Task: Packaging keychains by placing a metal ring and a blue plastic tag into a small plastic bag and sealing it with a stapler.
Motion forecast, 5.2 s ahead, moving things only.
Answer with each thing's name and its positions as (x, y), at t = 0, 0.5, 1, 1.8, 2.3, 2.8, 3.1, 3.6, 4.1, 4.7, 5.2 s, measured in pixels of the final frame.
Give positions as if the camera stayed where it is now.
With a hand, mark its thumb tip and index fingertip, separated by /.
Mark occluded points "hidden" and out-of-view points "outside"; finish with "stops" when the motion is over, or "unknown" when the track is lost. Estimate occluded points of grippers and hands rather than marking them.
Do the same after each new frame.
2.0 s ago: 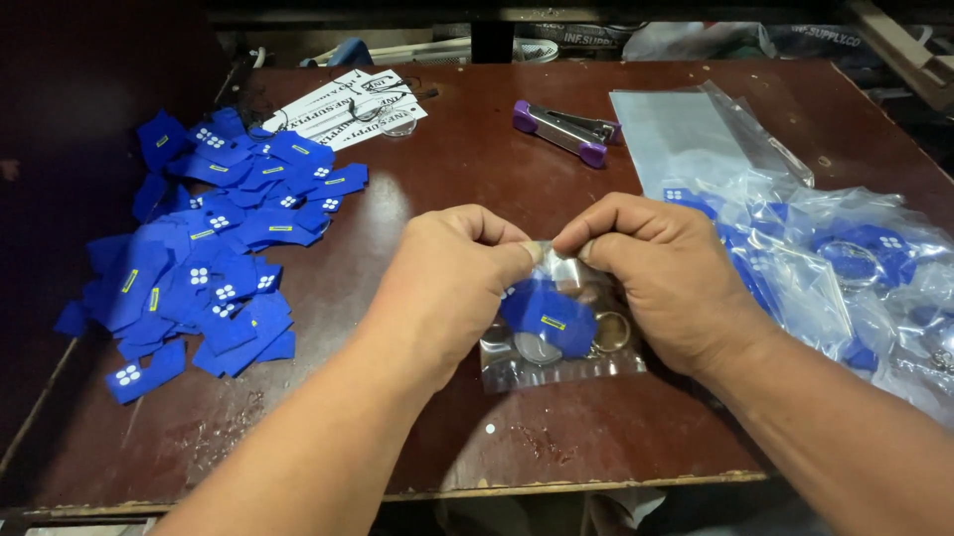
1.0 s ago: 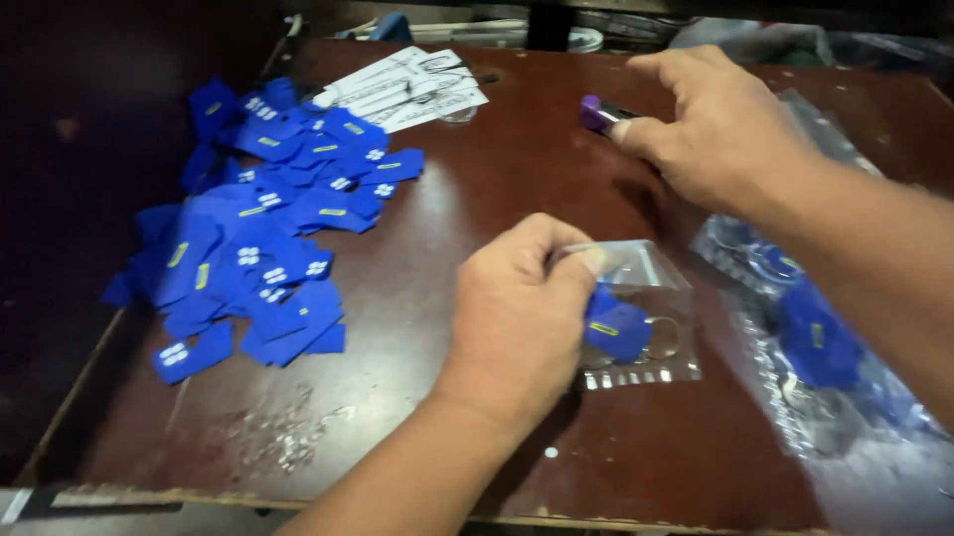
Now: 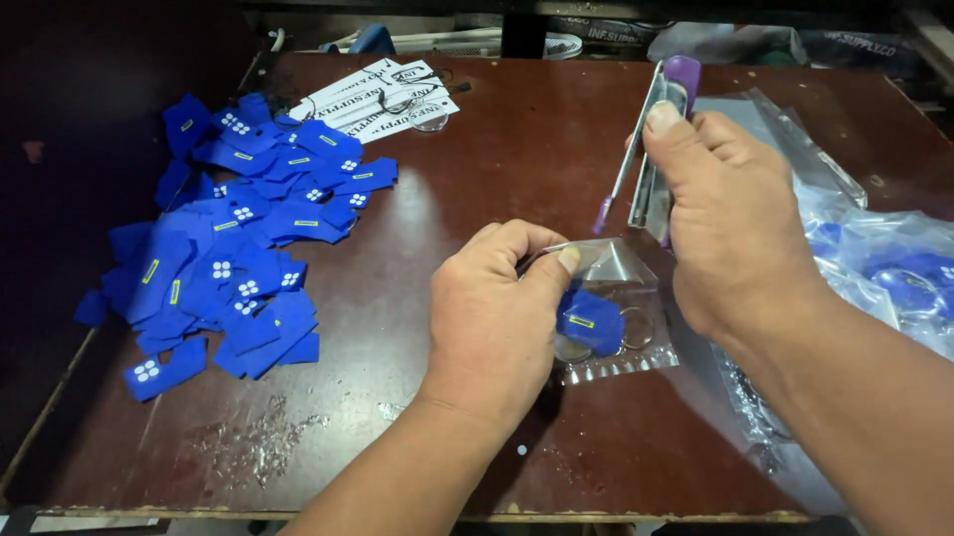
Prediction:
small clear bag containing blue tag and keyring: (608, 310) (633, 301) (646, 325) (650, 351) (651, 334) (634, 326) (559, 303) (648, 262) (767, 269) (724, 268) (724, 268)
purple and metal stapler: (656, 149) (691, 164) (670, 156) (647, 182) (664, 172) (650, 187) (578, 231) stops
left hand: (565, 257)/(574, 269) (586, 242)/(605, 247) (601, 264)/(601, 253) (625, 282)/(605, 275) (619, 284)/(610, 259) (592, 268)/(608, 246) (521, 245)/(513, 218) (639, 200)/(653, 191) (543, 233)/(552, 220) (537, 242)/(546, 241) (535, 242)/(548, 243)
right hand: (658, 111)/(686, 171) (687, 145)/(716, 149) (653, 148)/(680, 138) (674, 115)/(627, 187) (693, 103)/(648, 182) (688, 123)/(622, 176) (662, 138)/(608, 152) (635, 245)/(616, 193) (800, 196)/(769, 184) (708, 141)/(735, 147) (708, 142)/(734, 149)

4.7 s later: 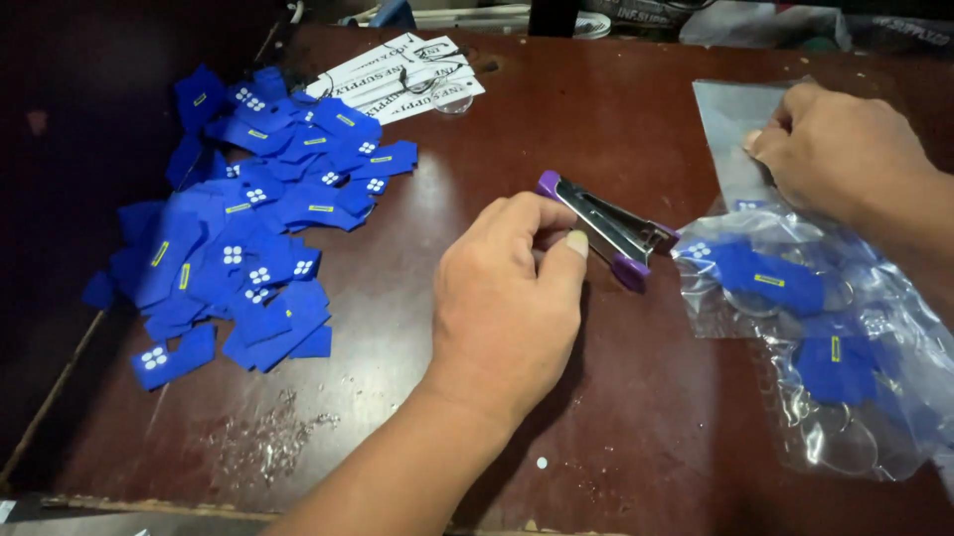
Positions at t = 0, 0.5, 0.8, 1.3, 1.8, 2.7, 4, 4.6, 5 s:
empty clear plastic bag: (745, 141) (731, 144) (749, 141) (778, 106) (615, 252) (524, 271) (576, 248) (613, 370) (591, 375)
left hand: (567, 241)/(577, 239) (566, 241)/(579, 241) (560, 235)/(575, 243) (565, 211)/(555, 190) (567, 143)/(581, 218) (439, 223)/(407, 229) (482, 228)/(486, 228) (545, 255)/(535, 267) (516, 254)/(522, 281)
right hand: (755, 133)/(783, 140) (755, 135)/(782, 143) (787, 134)/(801, 142) (838, 10)/outside (620, 232)/(623, 210) (575, 345)/(577, 238) (720, 243)/(713, 237) (623, 260)/(621, 270) (670, 224)/(664, 200)

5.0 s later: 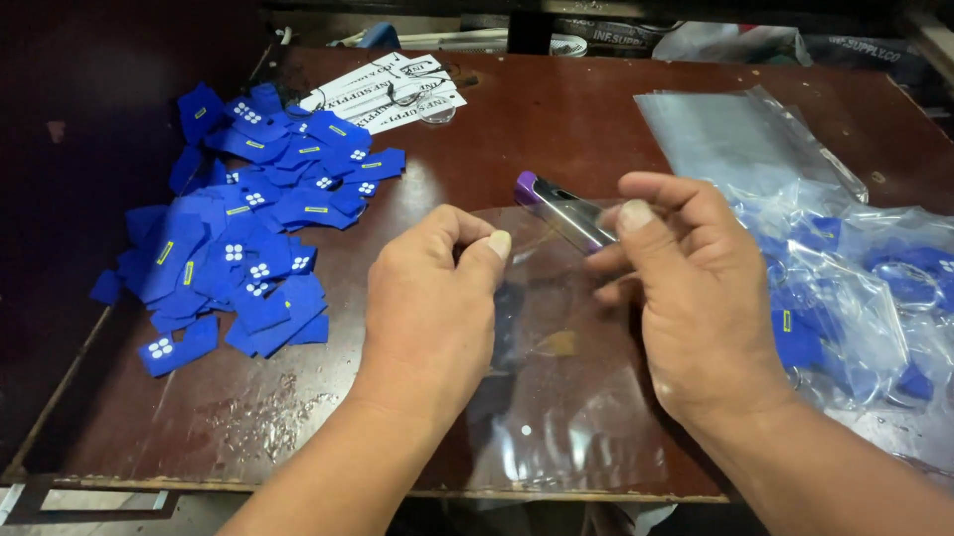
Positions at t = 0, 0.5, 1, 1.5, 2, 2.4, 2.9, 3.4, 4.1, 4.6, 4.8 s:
purple and metal stapler: (571, 214) (571, 214) (571, 214) (571, 214) (567, 221) (573, 190) (631, 188) stops
empty clear plastic bag: (566, 350) (571, 359) (558, 373) (563, 378) (570, 389) (569, 382) (539, 370) (551, 365) (548, 362) (545, 366) (551, 356)
left hand: (495, 242)/(502, 266) (539, 261)/(518, 277) (530, 271)/(516, 287) (528, 268)/(511, 286) (530, 280)/(516, 294) (525, 271)/(522, 280) (431, 219)/(439, 193) (342, 240)/(360, 235) (345, 222)/(360, 205) (450, 207)/(449, 188) (521, 182)/(532, 134)
right hand: (627, 208)/(623, 189) (463, 116)/(443, 87) (467, 149)/(444, 101) (580, 153)/(559, 128) (578, 245)/(568, 210) (597, 185)/(575, 139) (553, 263)/(540, 266) (563, 257)/(549, 264) (564, 257)/(550, 264) (573, 254)/(553, 265) (576, 254)/(555, 262)

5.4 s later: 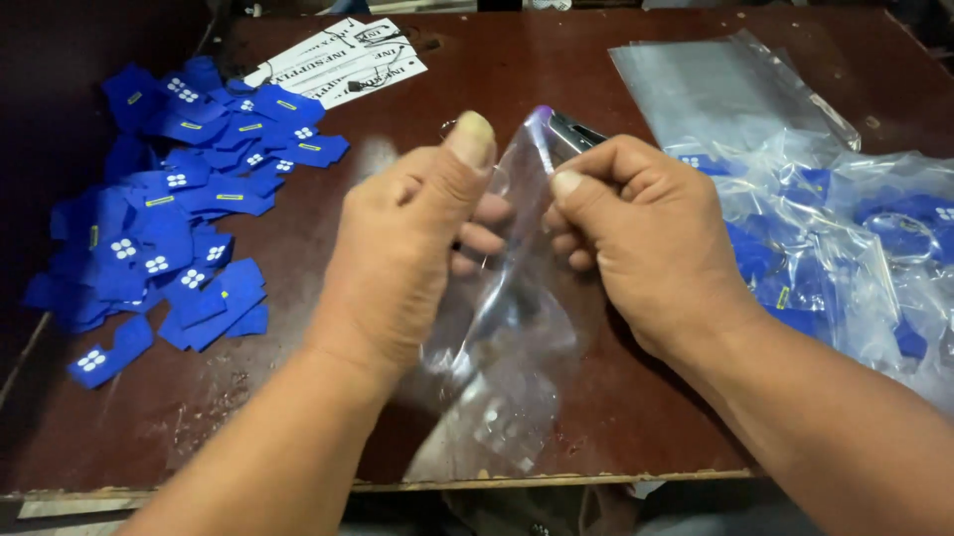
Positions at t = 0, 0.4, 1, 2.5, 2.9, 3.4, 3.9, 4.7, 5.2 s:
empty clear plastic bag: (504, 305) (510, 300) (517, 297) (546, 328) (546, 339) (552, 348) (582, 343) (562, 307) (566, 314)
left hand: (477, 138)/(500, 196) (469, 233)/(484, 228) (500, 180)/(482, 220) (481, 187)/(474, 236) (510, 206)/(487, 248) (512, 210)/(492, 253) (523, 232)/(515, 245) (522, 254)/(529, 228) (545, 240)/(549, 216)
right hand: (557, 183)/(558, 199) (570, 195)/(566, 180) (574, 174)/(587, 193) (584, 164)/(575, 202) (554, 214)/(529, 197) (542, 217)/(538, 216) (583, 199)/(569, 189) (586, 217)/(587, 241) (571, 215)/(536, 243)

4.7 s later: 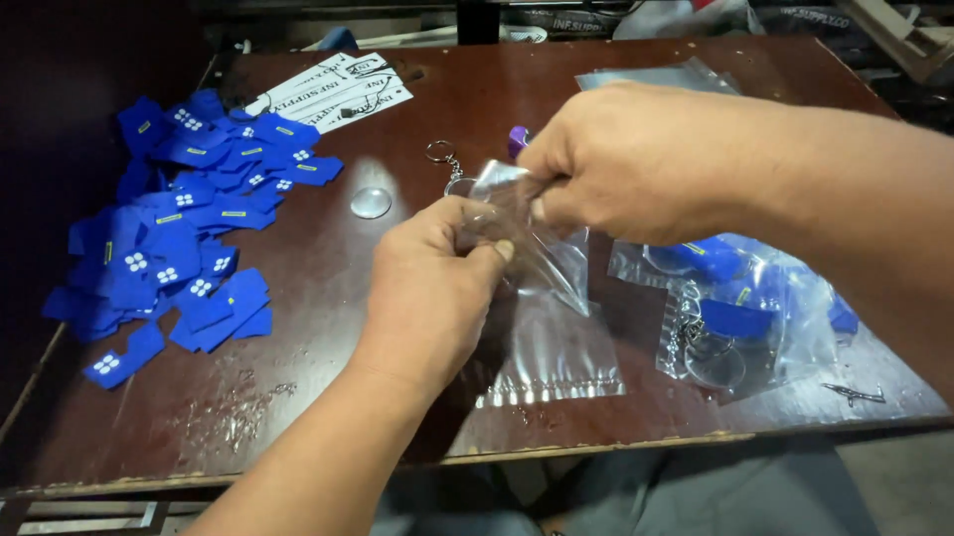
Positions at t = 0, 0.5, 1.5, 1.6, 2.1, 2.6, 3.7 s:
empty clear plastic bag: (540, 295) (543, 299) (489, 296) (497, 301) (504, 304) (523, 281) (545, 297)
metal keyring with chain and clear round pendant: (455, 171) (455, 171) (473, 170) (491, 169) (570, 160) (593, 123) (593, 127)
left hand: (503, 250)/(509, 228) (522, 236)/(526, 217) (439, 209)/(463, 210) (438, 228)/(449, 205) (466, 213)/(467, 234) (497, 186)/(498, 176) (487, 209)/(501, 216)
right hand: (556, 213)/(559, 235) (542, 211)/(514, 238) (488, 196)/(492, 163) (501, 197)/(502, 163) (561, 161)/(564, 154) (582, 130)/(598, 110) (603, 132)/(603, 116)

